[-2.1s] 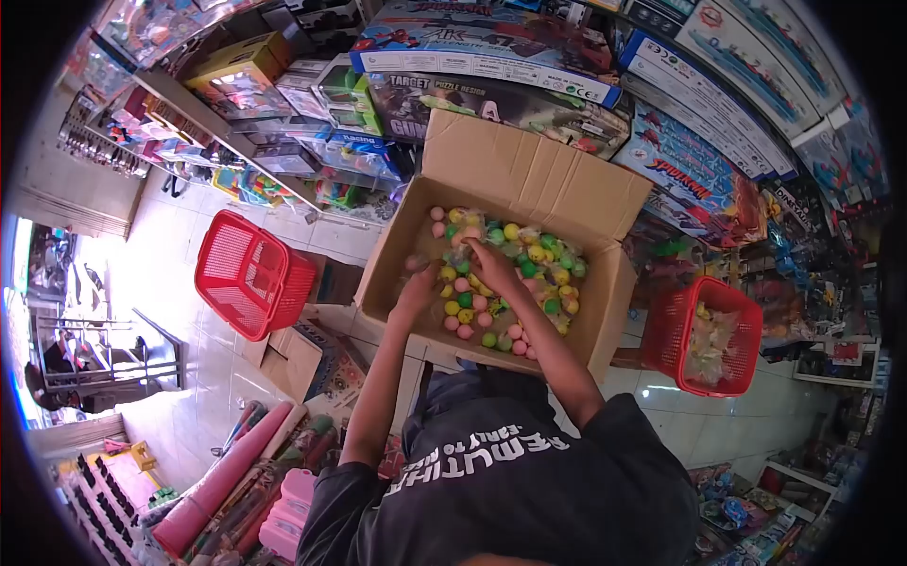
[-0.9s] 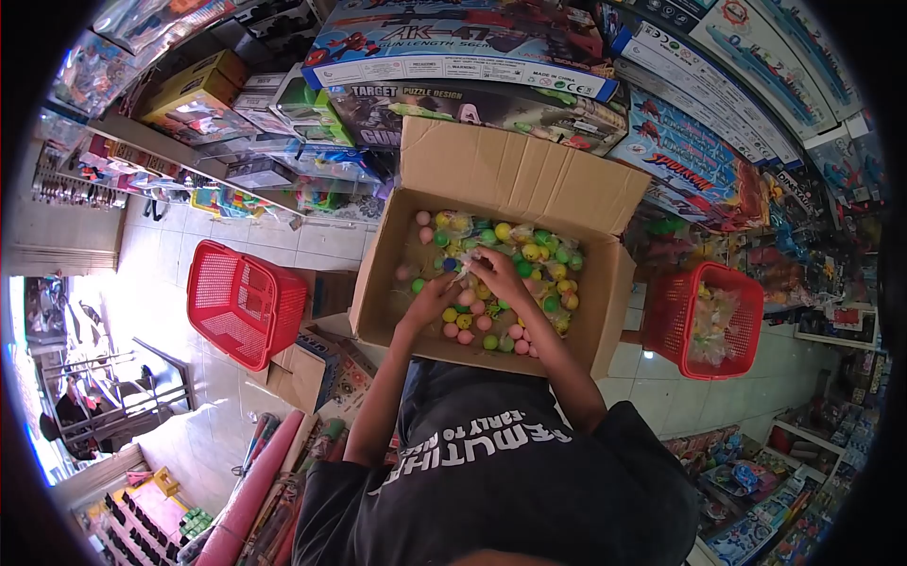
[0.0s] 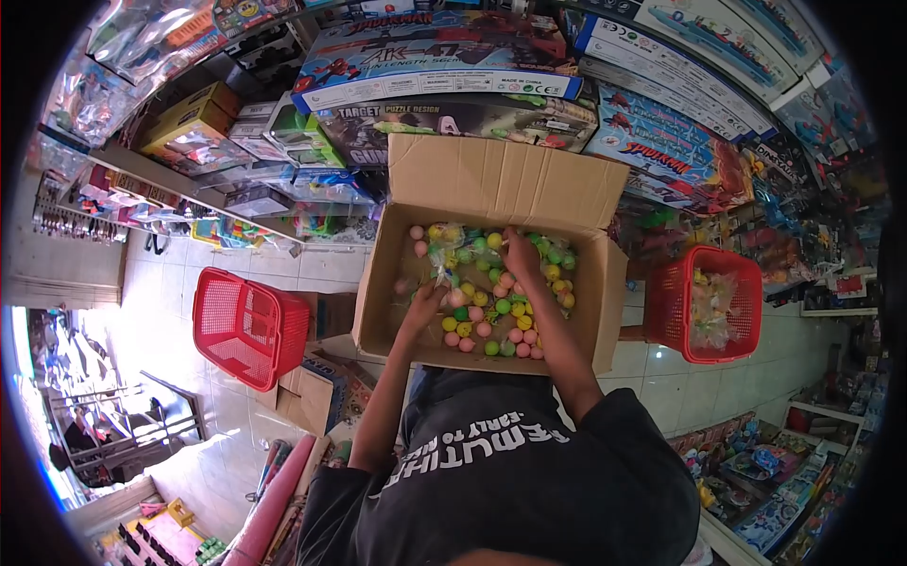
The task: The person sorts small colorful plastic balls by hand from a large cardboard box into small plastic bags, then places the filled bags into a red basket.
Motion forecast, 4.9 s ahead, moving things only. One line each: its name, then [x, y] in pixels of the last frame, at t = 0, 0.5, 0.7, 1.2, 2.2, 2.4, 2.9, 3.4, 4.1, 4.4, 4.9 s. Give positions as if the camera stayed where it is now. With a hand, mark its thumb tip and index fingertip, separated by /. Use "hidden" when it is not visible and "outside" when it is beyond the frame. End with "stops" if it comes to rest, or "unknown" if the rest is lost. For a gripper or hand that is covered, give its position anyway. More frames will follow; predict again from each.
clear bag of pink balls: [442, 280] [438, 276] [456, 273] [477, 295] [643, 381] [659, 395] [680, 374] [700, 308] [688, 271] [690, 274] [707, 282]
clear bag of yellow balls: [496, 241] [503, 258] [500, 282] [507, 317] [639, 400] [652, 413] [683, 396] [717, 330] [680, 279] [672, 280] [711, 283]
left hand: [446, 287]/[449, 284] [440, 282]/[441, 271] [459, 282]/[459, 269] [488, 314]/[484, 294] [659, 411]/[657, 402] [674, 422]/[672, 418] [700, 385]/[696, 384] [720, 310]/[716, 309] [708, 269]/[700, 265] [711, 269]/[701, 265] [726, 282]/[722, 278]
right hand: [503, 251]/[508, 238] [510, 274]/[516, 268] [508, 303]/[515, 298] [511, 342]/[520, 338] [653, 437]/[663, 428] [670, 447]/[677, 440] [709, 422]/[713, 415] [745, 345]/[746, 341] [709, 284]/[713, 277] [704, 286]/[703, 277] [745, 299]/[746, 284]

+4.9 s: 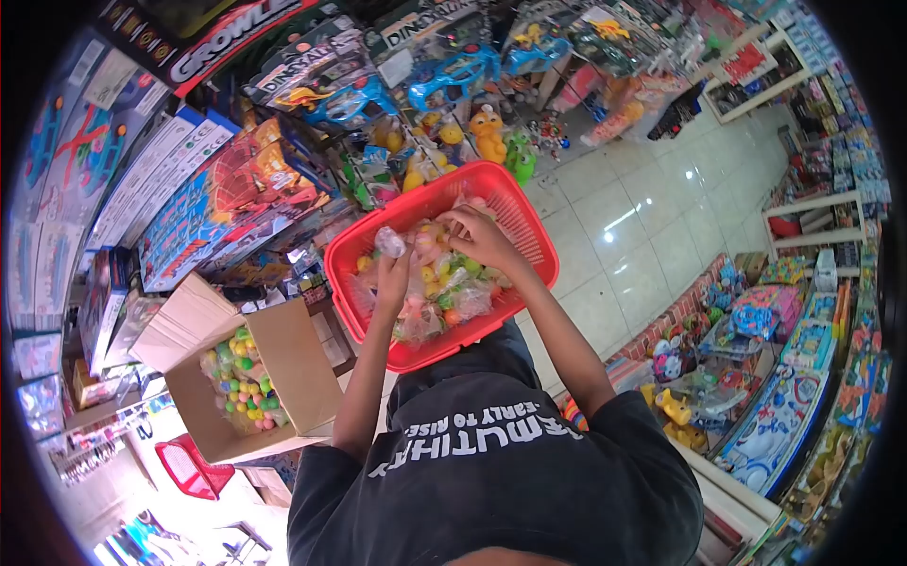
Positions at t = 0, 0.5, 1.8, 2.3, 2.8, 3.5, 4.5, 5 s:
clear bag of pink balls: [411, 246] [473, 244] [483, 233] [483, 233] [483, 233] hidden hidden hidden
left hand: [407, 243]/[412, 235] [474, 253]/[464, 231] [471, 306]/[477, 301] [473, 315]/[479, 300] [486, 355]/[491, 343] [439, 434]/[436, 425] [332, 464]/[334, 460] [271, 476]/[272, 469]
right hand: [450, 244]/[441, 221] [490, 262]/[490, 241] [497, 301]/[498, 295] [492, 303]/[494, 296] [522, 348]/[522, 338] [490, 446]/[492, 443] [384, 454]/[387, 452] [308, 469]/[312, 466]

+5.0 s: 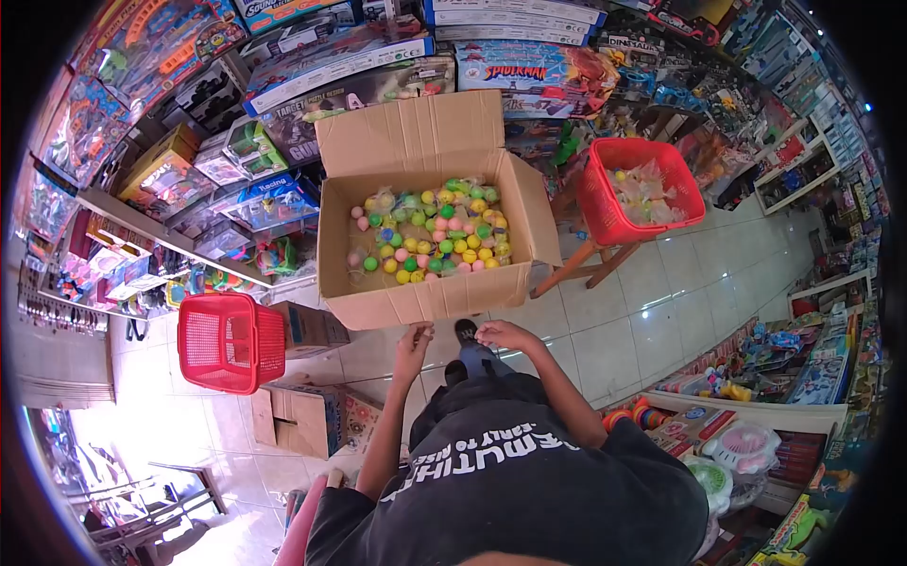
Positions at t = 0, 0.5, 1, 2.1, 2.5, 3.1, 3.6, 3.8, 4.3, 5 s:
clear bag of pale pink balls: hidden hidden hidden [451, 220] [422, 231] [409, 243] [411, 240] [415, 237] [433, 227] [552, 259]
clear bag of green balls: hidden hidden hidden hidden [440, 256] [435, 258] [441, 255] [436, 237] [450, 236] [567, 276]
left hand: [428, 333]/[430, 328] [439, 238]/[437, 229] [452, 248]/[449, 222] [462, 239]/[451, 226] [426, 235]/[419, 236] [405, 241]/[402, 237] [411, 233]/[412, 240] [416, 230]/[418, 237] [445, 235]/[452, 232] [560, 273]/[564, 265]
right hand: [480, 337]/[478, 339] [472, 234]/[474, 237] [464, 238]/[467, 222] [456, 228]/[454, 231] [453, 220]/[449, 219] [446, 275]/[442, 261] [448, 256]/[446, 254] [450, 241]/[449, 241] [459, 248]/[465, 245] [566, 287]/[569, 292]

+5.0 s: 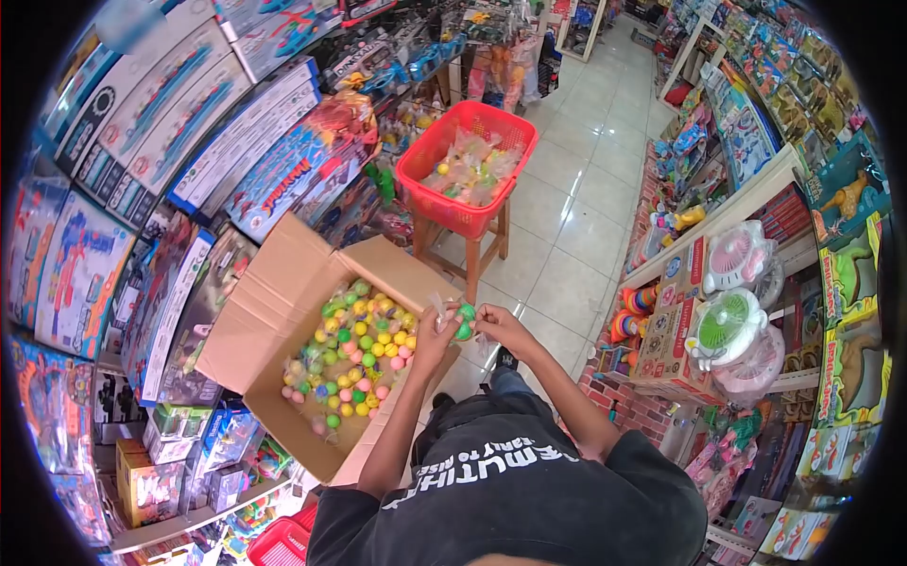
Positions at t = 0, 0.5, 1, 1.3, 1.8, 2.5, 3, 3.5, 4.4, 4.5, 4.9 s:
clear bag of pale pink balls: [444, 314] [508, 255] [521, 212] [501, 171] [476, 144] [462, 143] [478, 145] [485, 158] stops
clear bag of green balls: [465, 321] [538, 250] [565, 194] [549, 149] [513, 100] [493, 140] [494, 145] [499, 141] stops
left hand: [459, 319]/[456, 308] [516, 260]/[515, 253] [522, 207]/[525, 206] [494, 163]/[497, 164] [471, 137]/[473, 136] [460, 139]/[460, 142] [480, 140]/[479, 142] [491, 166]/[487, 158] stops
right hand: [473, 326]/[479, 326] [535, 263]/[540, 262] [560, 214]/[563, 211] [548, 174]/[547, 166] [520, 125]/[516, 117] [505, 166]/[500, 162] [509, 174]/[504, 172] [507, 167]/[499, 167] [496, 160]/[487, 158] stops

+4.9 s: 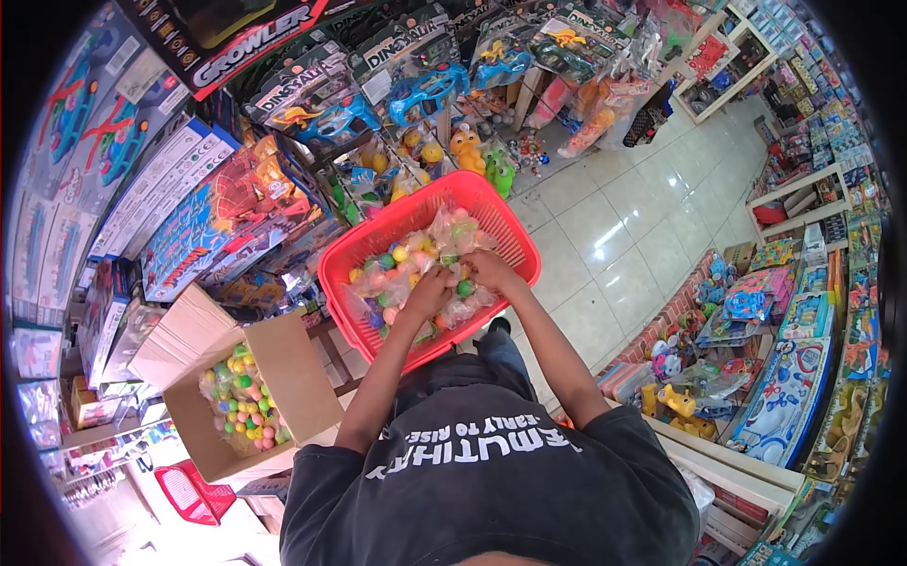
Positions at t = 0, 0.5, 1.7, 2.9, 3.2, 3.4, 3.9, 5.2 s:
left hand: [453, 291]/[453, 274] [439, 309]/[433, 294] [440, 428]/[440, 427] [288, 497]/[285, 490] [239, 464]/[233, 456] [235, 442]/[232, 432] [253, 418]/[251, 407] [250, 427]/[242, 408]
right hand: [469, 274]/[461, 264] [485, 279]/[482, 265] [507, 379]/[510, 377] [303, 477]/[306, 474] [255, 443]/[254, 440] [256, 422]/[254, 415] [275, 383]/[274, 376] [241, 426]/[240, 420]

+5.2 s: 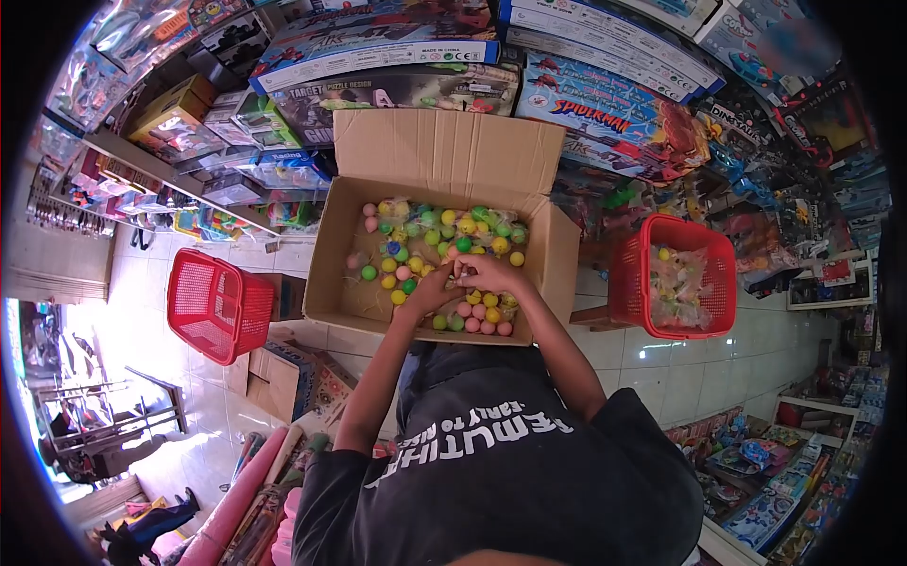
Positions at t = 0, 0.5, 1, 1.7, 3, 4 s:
clear bag with blue ball: hidden [447, 268] [447, 260] [445, 253] [629, 350] [702, 306]
clear bag with yellow smiley ball: [468, 225] [469, 227] [478, 241] [455, 274] [635, 373] [730, 341]
left hand: [467, 292]/[462, 268] [457, 277]/[444, 272] [455, 265]/[449, 258] [440, 259]/[448, 249] [628, 376]/[626, 341] [701, 312]/[697, 303]
right hand: [460, 285]/[459, 278] [478, 242]/[483, 228] [483, 231]/[486, 222] [467, 266]/[465, 258] [629, 382]/[627, 378] [723, 349]/[725, 347]

